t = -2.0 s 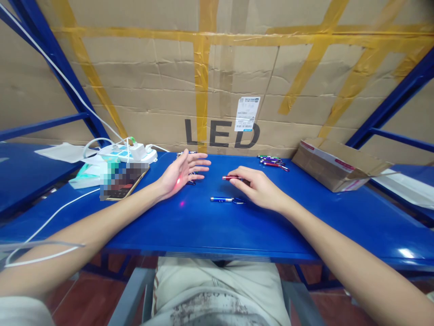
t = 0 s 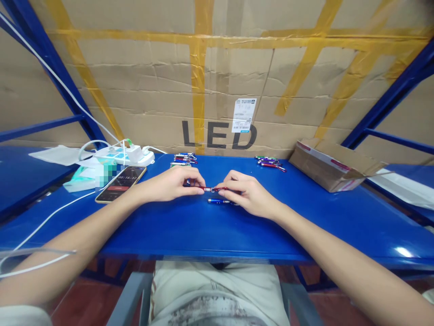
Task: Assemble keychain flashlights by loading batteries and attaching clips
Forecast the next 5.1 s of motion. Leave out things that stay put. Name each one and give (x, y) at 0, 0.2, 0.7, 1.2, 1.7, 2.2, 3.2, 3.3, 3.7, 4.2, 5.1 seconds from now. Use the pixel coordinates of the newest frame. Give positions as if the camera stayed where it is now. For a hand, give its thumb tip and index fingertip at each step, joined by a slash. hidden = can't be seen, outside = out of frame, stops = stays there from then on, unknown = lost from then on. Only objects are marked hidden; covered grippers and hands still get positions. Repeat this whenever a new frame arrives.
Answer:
red keychain flashlight: (201, 189) (192, 187) (180, 190) (175, 188) (171, 184) (169, 184) (173, 185) (173, 185) (171, 184) (171, 180) (173, 180)
blue keychain flashlight: (218, 201) (218, 201) (218, 201) (218, 201) (218, 201) (218, 201) (229, 176) stops
left hand: (205, 191)/(204, 190) (198, 189)/(195, 189) (184, 191)/(182, 191) (178, 190)/(175, 190) (171, 185)/(170, 185) (193, 173)/(190, 174) (188, 173)/(178, 184) (183, 175)/(171, 181) (170, 184)/(169, 185) (173, 180)/(171, 181) (178, 174)/(178, 169)
right hand: (221, 192)/(214, 193) (222, 190)/(217, 194) (223, 189)/(220, 193) (224, 189)/(220, 192) (224, 190)/(221, 193) (224, 194)/(226, 194) (229, 177)/(231, 178) stops

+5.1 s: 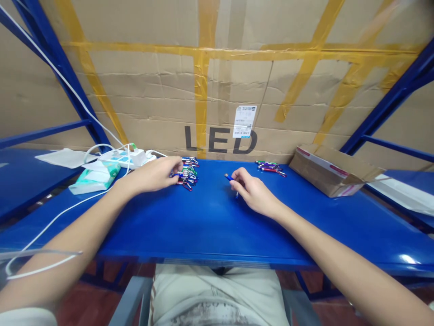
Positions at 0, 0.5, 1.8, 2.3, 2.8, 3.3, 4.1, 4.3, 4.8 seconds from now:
blue keychain flashlight: (231, 179) (230, 183) (227, 188) (227, 189) (227, 189) (227, 189) (222, 193) (222, 193) (217, 191)
left hand: (181, 177)/(181, 173) (197, 157)/(204, 164) (181, 150)/(204, 163) (181, 149)/(204, 163) (181, 149)/(204, 163) (182, 150)/(205, 163) (219, 196)/(211, 194) (218, 195)/(212, 192) (212, 191)/(209, 189)
right hand: (231, 181)/(233, 182) (228, 183)/(226, 185) (225, 190)/(222, 193) (224, 191)/(222, 194) (225, 191)/(221, 193) (225, 192)/(221, 193) (220, 196)/(218, 197) (219, 198)/(216, 198) (223, 196)/(222, 194)

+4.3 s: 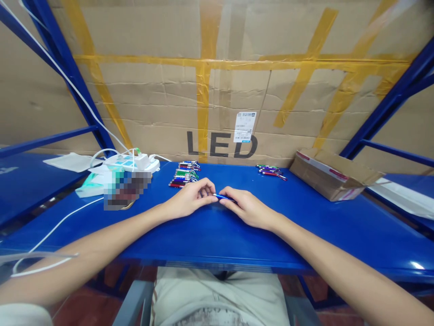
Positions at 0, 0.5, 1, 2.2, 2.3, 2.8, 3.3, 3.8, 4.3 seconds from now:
blue keychain flashlight: (223, 197) (218, 195) (214, 199) (176, 190) (177, 190) hidden hidden hidden hidden
left hand: (219, 198)/(213, 195) (214, 195)/(210, 193) (215, 203)/(216, 200) (170, 190)/(172, 190) (172, 189)/(173, 190) (194, 183)/(191, 183) (206, 185)/(206, 185) stops
right hand: (221, 202)/(218, 201) (224, 200)/(223, 198) (222, 201)/(218, 199) (225, 201)/(222, 202) (225, 200)/(222, 201) (232, 192)/(229, 193) unknown

